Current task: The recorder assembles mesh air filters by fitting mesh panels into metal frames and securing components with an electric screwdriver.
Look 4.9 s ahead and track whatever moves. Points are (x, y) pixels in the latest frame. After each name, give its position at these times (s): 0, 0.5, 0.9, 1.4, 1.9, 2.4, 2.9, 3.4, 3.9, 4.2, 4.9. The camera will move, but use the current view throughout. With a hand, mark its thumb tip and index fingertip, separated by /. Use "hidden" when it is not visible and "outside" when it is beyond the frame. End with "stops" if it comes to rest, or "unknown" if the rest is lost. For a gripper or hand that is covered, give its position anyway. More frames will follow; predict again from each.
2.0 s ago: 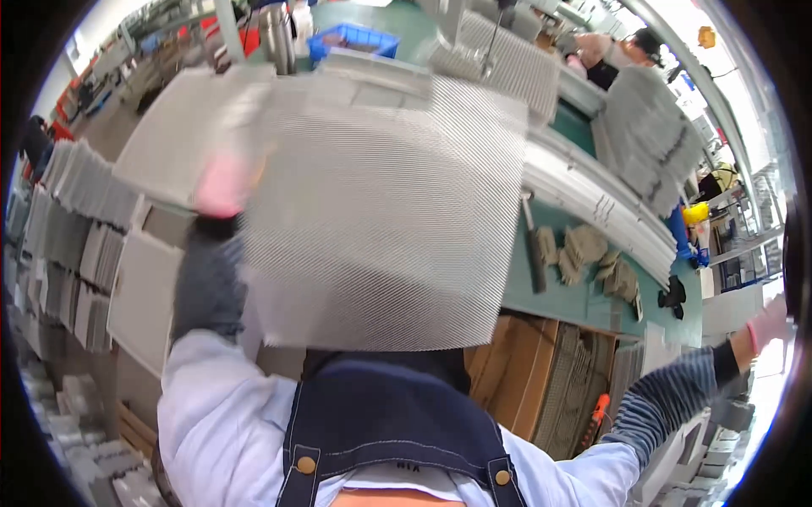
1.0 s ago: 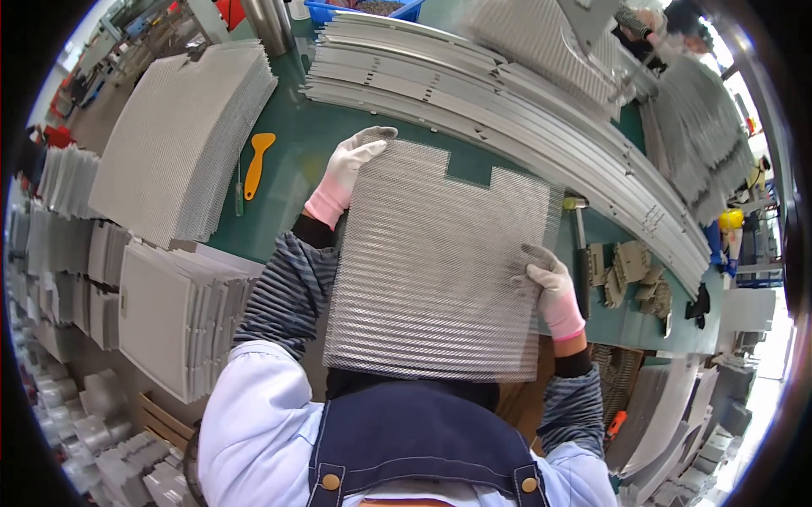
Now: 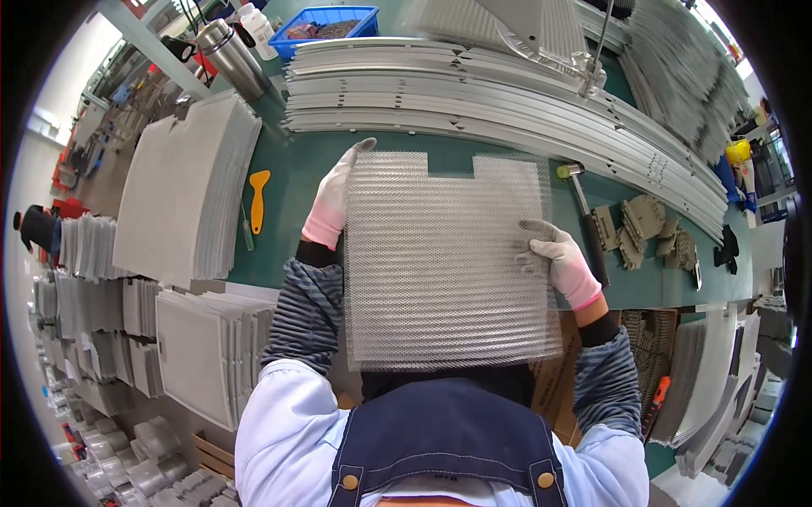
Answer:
notched silver mesh panel: (447, 260) (435, 247) (434, 240) (433, 238) (434, 239) (452, 247) (454, 253) (449, 263) (433, 239) (439, 252) (473, 318)
thin notched silver mesh sheet: (708, 371) (708, 371) (714, 362) (716, 361) (709, 366) hidden (451, 261) (443, 265) (434, 241) (440, 255) (482, 321)
left hand: (362, 158)/(376, 146) (339, 157)/(351, 147) (336, 148)/(349, 136) (337, 147)/(350, 136) (338, 147)/(352, 135) (346, 153)/(351, 130) (340, 141)/(370, 146) (377, 162)/(383, 136) (306, 145)/(309, 131) (299, 161)/(299, 141) (381, 206)/(360, 148)
right hand: (534, 241)/(522, 222) (571, 258)/(566, 239) (682, 381)/(708, 367) (697, 395)/(705, 387) (686, 384)/(708, 372) unknown

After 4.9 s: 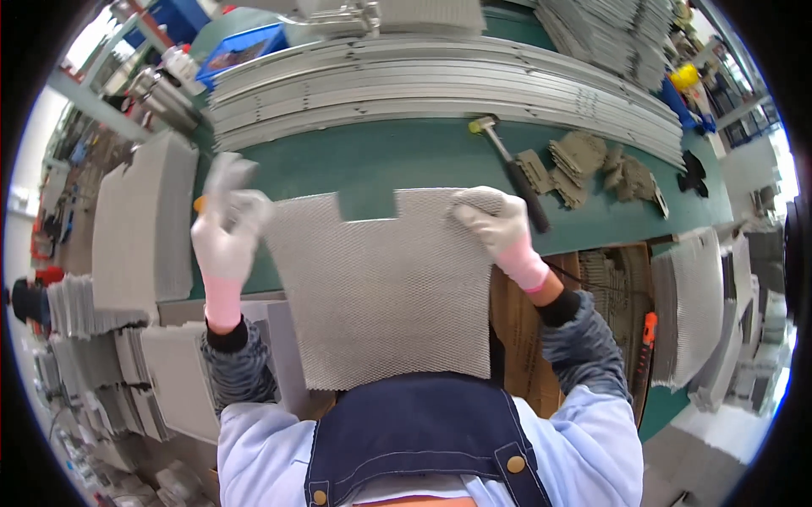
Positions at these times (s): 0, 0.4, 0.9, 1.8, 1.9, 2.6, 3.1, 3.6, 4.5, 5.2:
notched silver mesh panel: (387, 289) (393, 279) (377, 277) (371, 284) (373, 282) (374, 282) (373, 289) (368, 291) (372, 274) (368, 276)
small olive-gray plastic plate: hidden hidden (581, 141) (371, 164) (371, 167) (372, 192) (373, 193) (379, 205) (386, 191) (352, 203)
left hand: (270, 206)/(243, 162) (366, 216)/(366, 208) (377, 218)/(375, 186) (372, 226)/(389, 188) (373, 228)/(393, 191) (366, 226)/(386, 202) (342, 213)/(344, 203) (340, 205)/(347, 192) (366, 176)/(374, 151) (370, 200)/(374, 191)
right hand: (455, 208)/(448, 198) (538, 155)/(553, 146) (596, 127)/(583, 95) (378, 168)/(373, 156) (381, 167)/(375, 159) (380, 186)/(369, 181) (382, 187)/(370, 181) (390, 225)/(375, 194) (401, 235)/(391, 166) (395, 190)/(395, 183)

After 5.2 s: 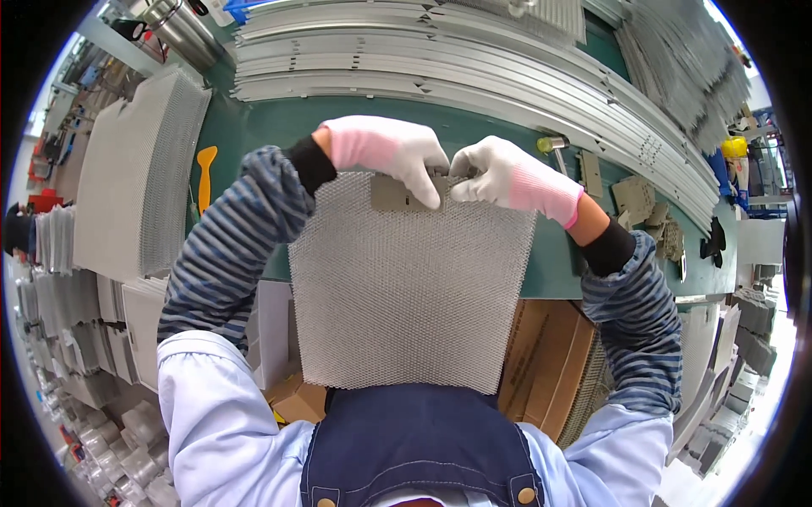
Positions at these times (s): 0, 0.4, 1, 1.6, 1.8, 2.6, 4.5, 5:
notched silver mesh panel: (406, 281) (409, 287) (406, 288) (402, 295) (403, 294) (403, 282) (422, 289) (420, 312)
small olive-gray plastic plate: (406, 194) (413, 206) (425, 199) (426, 203) (429, 206) (413, 192) (466, 207) (465, 244)
aluminum frame strip: hidden hidden hidden hidden hidden hidden (425, 153) (507, 192)
left hand: (432, 199)/(434, 185) (445, 216)/(436, 204) (420, 191)/(426, 172) (386, 202)/(389, 190) (391, 201)/(395, 191) (411, 182)/(427, 172) (332, 186)/(339, 139) (299, 235)/(301, 182)
right hand: (461, 193)/(459, 184) (465, 197)/(470, 195) (471, 199)/(478, 195) (431, 226)/(443, 214) (433, 232)/(444, 214) (446, 216)/(455, 164) (622, 182)/(616, 160) (590, 223)/(562, 186)

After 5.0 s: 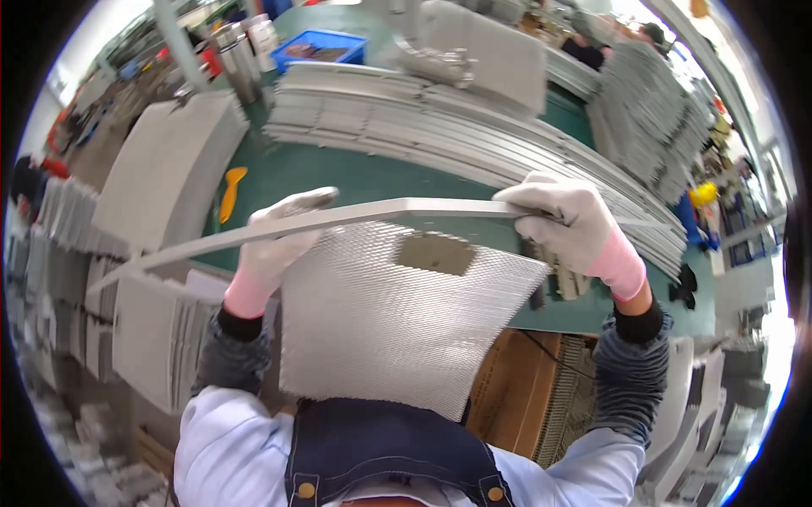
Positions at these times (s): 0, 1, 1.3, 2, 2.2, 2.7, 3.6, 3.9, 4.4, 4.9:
notched silver mesh panel: (396, 317) (367, 322) (380, 327) (395, 341) (395, 336) (391, 337) (395, 311) (402, 298) (396, 307) (401, 318)
small olive-gray plastic plate: (435, 253) (437, 262) (433, 271) (421, 300) (429, 294) (425, 300) (481, 259) (451, 237) (407, 230) (421, 243)
aluminum frame strip: (463, 208) (386, 232) (405, 249) (429, 275) (436, 270) (427, 277) (459, 231) (440, 212) (411, 210) (432, 228)
left hand: (317, 228)/(326, 193) (297, 245)/(306, 217) (279, 242)/(298, 205) (225, 249)/(230, 232) (239, 238)/(254, 218) (233, 237)/(247, 221) (315, 270)/(314, 269) (303, 371)/(307, 367) (295, 308)/(311, 306) (307, 302)/(320, 300)
right hand: (522, 228)/(500, 203) (396, 242)/(385, 229) (437, 282)/(426, 265) (561, 321)/(554, 297) (559, 314)/(544, 277) (550, 335)/(518, 279) (474, 247)/(462, 203) (442, 221)/(429, 199) (494, 245)/(494, 235) (474, 369)/(465, 369)

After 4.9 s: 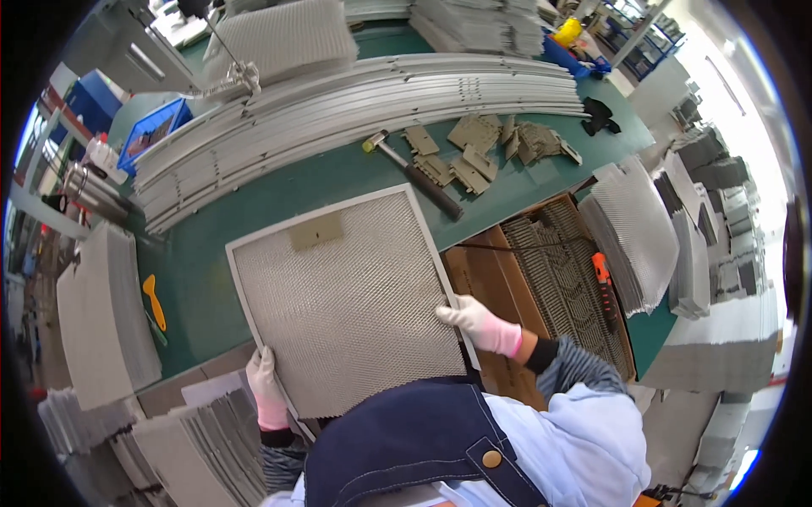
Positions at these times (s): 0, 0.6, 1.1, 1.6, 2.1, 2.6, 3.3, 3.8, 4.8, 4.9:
notched silver mesh panel: (349, 304) (135, 194) (273, 300) (273, 341) (274, 345) (300, 328) (308, 318) (346, 263) (280, 220) (279, 212)
small olive-gray plastic plate: (316, 232) (261, 287) (200, 359) (210, 404) (208, 407) (211, 391) (220, 378) (250, 277) (294, 311) (308, 287)
aluminum frame strip: (313, 213) hidden (183, 357) (201, 412) (198, 414) (204, 399) (215, 390) (232, 280) (290, 326) (307, 297)
left hand: (262, 348)/(274, 338) (90, 373)/(66, 366) (250, 396)/(243, 375) (246, 271)/(237, 259) (237, 299)/(227, 286) (293, 257)/(266, 258) (330, 235)/(303, 236) (310, 364)/(319, 317) (200, 300)/(188, 266) (192, 297)/(186, 271)
right hand: (435, 304)/(430, 309) (367, 71)/(357, 36) (325, 204)/(331, 205) (287, 253)/(285, 245) (286, 269)/(282, 263) (343, 231)/(333, 222) (385, 224)/(325, 207) (432, 182)/(426, 179) (435, 94)/(422, 81) (425, 106)/(411, 93)

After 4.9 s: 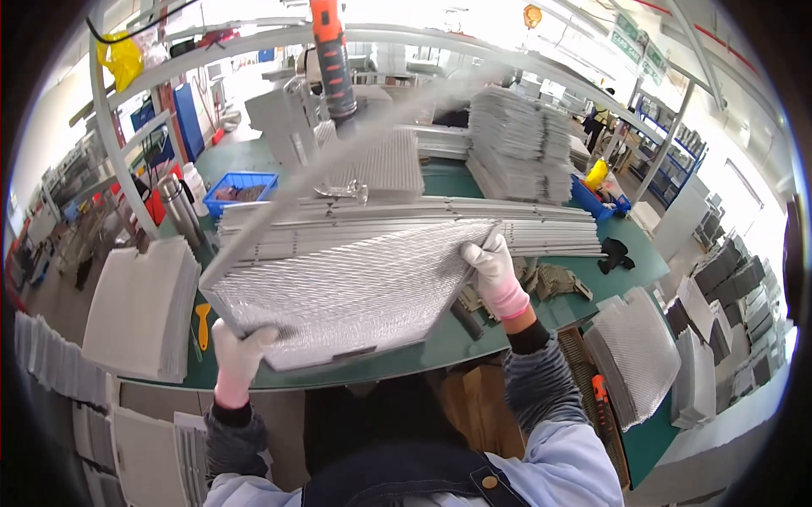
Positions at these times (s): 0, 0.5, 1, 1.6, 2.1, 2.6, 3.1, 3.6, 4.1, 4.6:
notched silver mesh panel: (349, 298) (330, 373) (327, 363) (347, 371) (371, 365) (374, 362) (365, 371) (359, 378) (357, 365) (299, 248)
small olive-gray plastic plate: (355, 352) hidden hidden (361, 441) (369, 426) (375, 423) (365, 431) (365, 433) (370, 446) (207, 276)
aluminum frame strip: (353, 359) (253, 392) (246, 389) (328, 451) (345, 429) (352, 427) (341, 436) (342, 439) (367, 457) (196, 280)
left hand: (270, 331)/(265, 315) (237, 347)/(218, 301) (255, 328)/(275, 295) (342, 317)/(340, 311) (379, 320)/(375, 317) (387, 309)/(386, 304) (409, 309)/(406, 308) (405, 327)/(402, 315) (267, 392)/(258, 383) (180, 287)/(175, 278)
right hand: (454, 248)/(446, 238) (426, 283)/(424, 292) (455, 265)/(436, 254) (417, 297)/(428, 262) (456, 311)/(470, 286) (457, 292)/(457, 275) (436, 300)/(433, 285) (417, 327)/(429, 295) (465, 288)/(447, 283) (437, 177)/(415, 184)

